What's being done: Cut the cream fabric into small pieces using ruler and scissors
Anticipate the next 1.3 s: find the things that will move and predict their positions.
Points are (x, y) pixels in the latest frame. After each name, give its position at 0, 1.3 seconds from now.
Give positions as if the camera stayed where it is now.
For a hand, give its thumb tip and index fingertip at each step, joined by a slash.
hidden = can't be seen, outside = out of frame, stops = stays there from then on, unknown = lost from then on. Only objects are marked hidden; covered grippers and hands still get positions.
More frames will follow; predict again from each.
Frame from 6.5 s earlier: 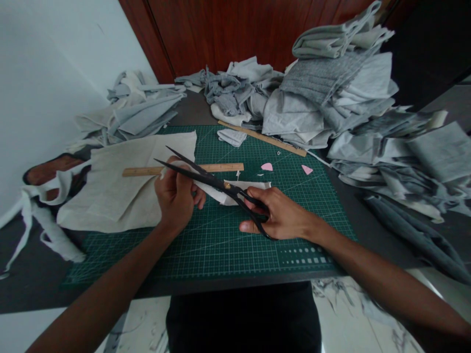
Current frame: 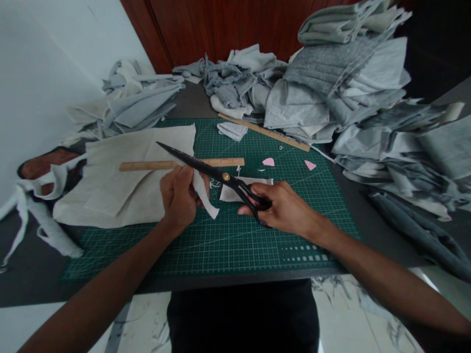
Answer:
right hand: (237, 211)/(260, 209) (236, 219)/(250, 200)

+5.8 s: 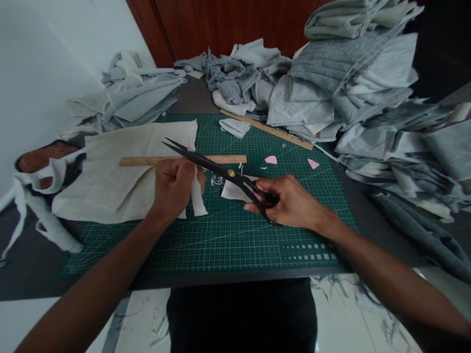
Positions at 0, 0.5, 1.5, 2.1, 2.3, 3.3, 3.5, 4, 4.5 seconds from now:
black tailor's scissors: (230, 174) (239, 161) (252, 146) (260, 139) (277, 134) (232, 180) (231, 181) (233, 172) (267, 135)
narrow cream fabric strip: (197, 191) (201, 180) (211, 159) (243, 187) (248, 179) (210, 150) (209, 155) (204, 162) (208, 156)
right hand: (246, 209)/(268, 206) (244, 201)/(264, 199) (245, 194)/(259, 191) (248, 185)/(257, 185) (260, 166)/(264, 172) (240, 229)/(248, 215) (238, 229)/(252, 219) (238, 223)/(255, 215) (265, 176)/(262, 178)

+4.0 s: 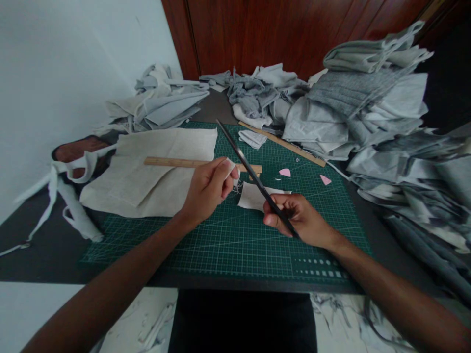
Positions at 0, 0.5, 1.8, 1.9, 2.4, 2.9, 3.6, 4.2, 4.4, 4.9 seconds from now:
black tailor's scissors: (257, 179) (291, 148) (253, 203) (244, 220) (281, 202) (305, 136) (325, 130) (309, 134) (313, 132) (309, 140)
narrow cream fabric strip: (231, 168) (231, 162) (204, 159) (201, 157) (201, 149) hidden hidden hidden hidden hidden
small cream fabric rectangle: (261, 198) (261, 198) (261, 198) (261, 198) (289, 191) (316, 193) (334, 180) stops
wide wooden ruler: (202, 165) (202, 165) (202, 165) (202, 165) (202, 165) (202, 165) (192, 157) (190, 140) (229, 155) (262, 167)
tiny cream fabric offcut: hidden (236, 177) (236, 177) (236, 177) (251, 169) (267, 154) stops
left hand: (232, 161)/(235, 178) (233, 162)/(231, 167) (211, 162)/(210, 158) (207, 159)/(204, 155) (197, 152)/(204, 147) (248, 177)/(254, 170) (200, 158)/(207, 150) (197, 146)/(196, 140) (232, 157)/(231, 145) (228, 187)/(241, 181)
right hand: (261, 227)/(273, 222) (286, 186)/(280, 188) (263, 230)/(284, 248) (258, 249)/(281, 261) (289, 221)/(312, 243) (304, 158)/(308, 169) (310, 159)/(314, 162) (306, 165)/(309, 164) stops

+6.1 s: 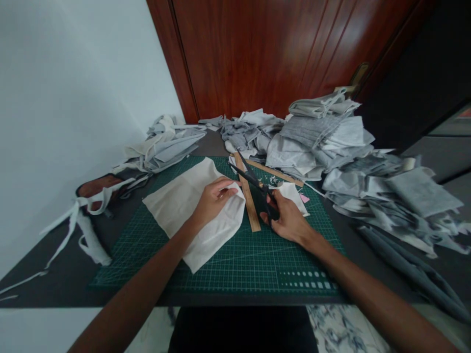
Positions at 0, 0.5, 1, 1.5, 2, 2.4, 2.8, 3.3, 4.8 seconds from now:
black tailor's scissors: (260, 186) (257, 191) (256, 195) (255, 196) (255, 195) (261, 185) (276, 180) (286, 181) (285, 183)
large cream fabric sheet: (197, 211) (199, 212) (202, 215) (203, 215) (203, 215) (203, 215) (211, 215) (206, 217) (163, 206)
wider cream fabric rectangle: (211, 226) (211, 224) (214, 228) (213, 228) (216, 228) (217, 227) (219, 222) (213, 224) (250, 290)
left hand: (239, 187)/(240, 187) (235, 184)/(231, 183) (239, 188)/(233, 190) (238, 189)/(234, 191) (239, 191)/(232, 191) (237, 188)/(234, 187) (229, 188)/(231, 176) (212, 202)/(213, 195) (230, 255)/(226, 262)
right hand: (265, 214)/(271, 205) (264, 217)/(269, 207) (266, 221)/(269, 211) (267, 222)/(270, 212) (270, 217)/(274, 214) (268, 206)/(278, 210) (286, 199)/(292, 198) (295, 202)/(301, 194) (299, 206)/(301, 191)

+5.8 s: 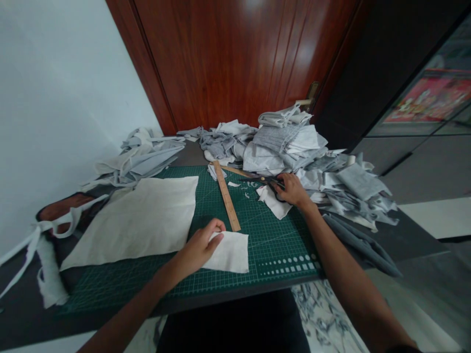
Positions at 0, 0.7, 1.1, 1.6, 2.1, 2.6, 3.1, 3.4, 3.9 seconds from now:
wide wooden ruler: (226, 196) (226, 196) (214, 183) (234, 258) (234, 234) (238, 232) (234, 237) (224, 228) (220, 219)
pink triangular tailor's chalk: hidden hidden hidden (283, 192) (290, 179) (256, 204) (248, 220) (239, 211) (241, 196)
left hand: (223, 234)/(225, 233) (232, 200)/(217, 198) (216, 186)/(210, 187) (209, 257)/(220, 234) (226, 247)/(225, 229) (224, 233)/(231, 226) (220, 243)/(231, 229) (213, 232)/(224, 222) (211, 225)/(214, 219)
right hand: (275, 185)/(276, 179) (298, 191)/(297, 195) (286, 192)/(279, 191) (281, 192)/(282, 194) (288, 178)/(288, 181) (255, 205)/(260, 207) (250, 223)/(250, 223) (240, 213)/(242, 213) (243, 199)/(242, 198)

